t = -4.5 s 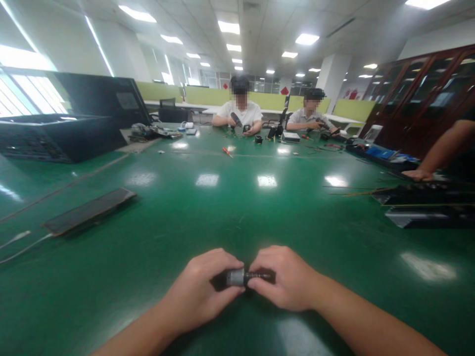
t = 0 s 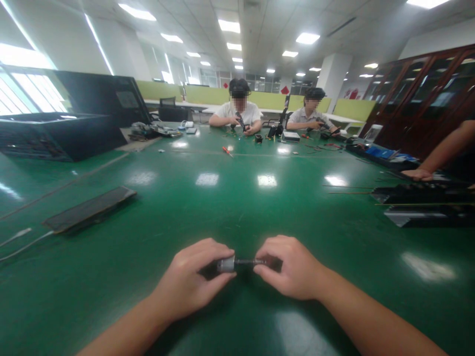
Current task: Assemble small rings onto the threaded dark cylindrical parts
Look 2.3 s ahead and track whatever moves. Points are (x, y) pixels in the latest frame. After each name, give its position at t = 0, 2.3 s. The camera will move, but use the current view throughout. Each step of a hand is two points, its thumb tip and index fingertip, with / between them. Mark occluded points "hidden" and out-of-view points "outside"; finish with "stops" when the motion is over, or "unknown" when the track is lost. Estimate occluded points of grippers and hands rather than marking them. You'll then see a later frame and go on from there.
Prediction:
right hand: (257, 269)/(259, 268) (254, 280)/(256, 276)

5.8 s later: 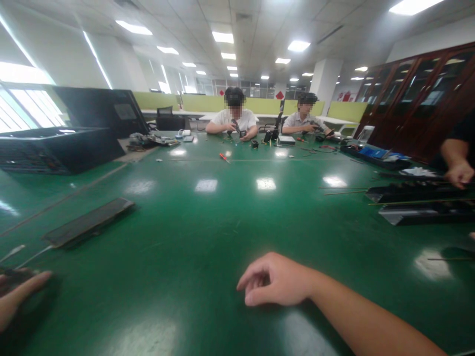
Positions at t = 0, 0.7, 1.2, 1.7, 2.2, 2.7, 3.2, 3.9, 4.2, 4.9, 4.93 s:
dark cylindrical part with threaded shaft: (128, 264) (204, 252) (225, 279) (230, 287) (228, 287) (226, 286) (226, 286) (224, 284) (222, 282) stops
right hand: (244, 311)/(237, 295) (250, 279)/(243, 247) (243, 302)/(238, 277) (242, 294)/(241, 291) (243, 292)/(242, 291) (243, 292)/(244, 290) (244, 292)/(245, 288) (246, 289)/(247, 287) (247, 287)/(249, 285) (250, 283)/(251, 281) (250, 283)/(251, 281)

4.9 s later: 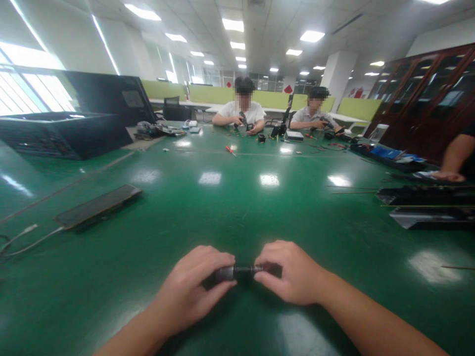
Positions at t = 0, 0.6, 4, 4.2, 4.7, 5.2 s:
dark cylindrical part with threaded shaft: hidden hidden (35, 270) (35, 270) (114, 236) (154, 218)
right hand: (256, 277)/(257, 274) (260, 273)/(260, 270) (244, 320)/(231, 272) (245, 321)/(231, 272) (246, 325)/(231, 275) (246, 298)/(236, 258)

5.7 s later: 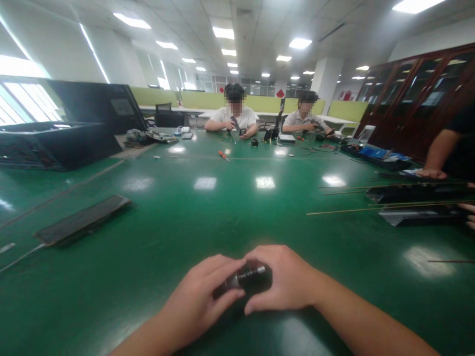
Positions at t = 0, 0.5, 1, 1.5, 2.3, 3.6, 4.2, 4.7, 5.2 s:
dark cylindrical part with threaded shaft: (237, 280) (234, 287) (233, 290) (231, 289) (230, 287) (227, 292) (226, 293) (224, 291) (225, 281)
left hand: (238, 293)/(247, 267) (235, 299)/(242, 271) (236, 300)/(241, 269) (234, 299)/(239, 264) (231, 296)/(237, 264) (231, 298)/(237, 286) (231, 301)/(237, 288) (228, 297)/(235, 284) (227, 288)/(235, 270)
right hand: (245, 320)/(242, 271) (247, 305)/(246, 286) (244, 296)/(246, 295) (246, 294)/(249, 296) (247, 292)/(248, 293) (247, 300)/(254, 297) (251, 300)/(255, 297) (254, 296)/(257, 293) (253, 292)/(257, 290)

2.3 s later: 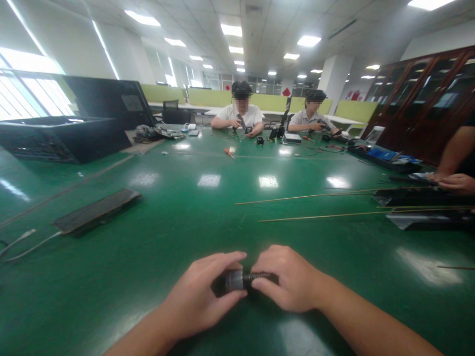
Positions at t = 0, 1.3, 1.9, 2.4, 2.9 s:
left hand: (236, 289)/(243, 258) (237, 290)/(243, 279) (236, 293)/(242, 281) (234, 289)/(241, 277) (233, 281)/(241, 263)

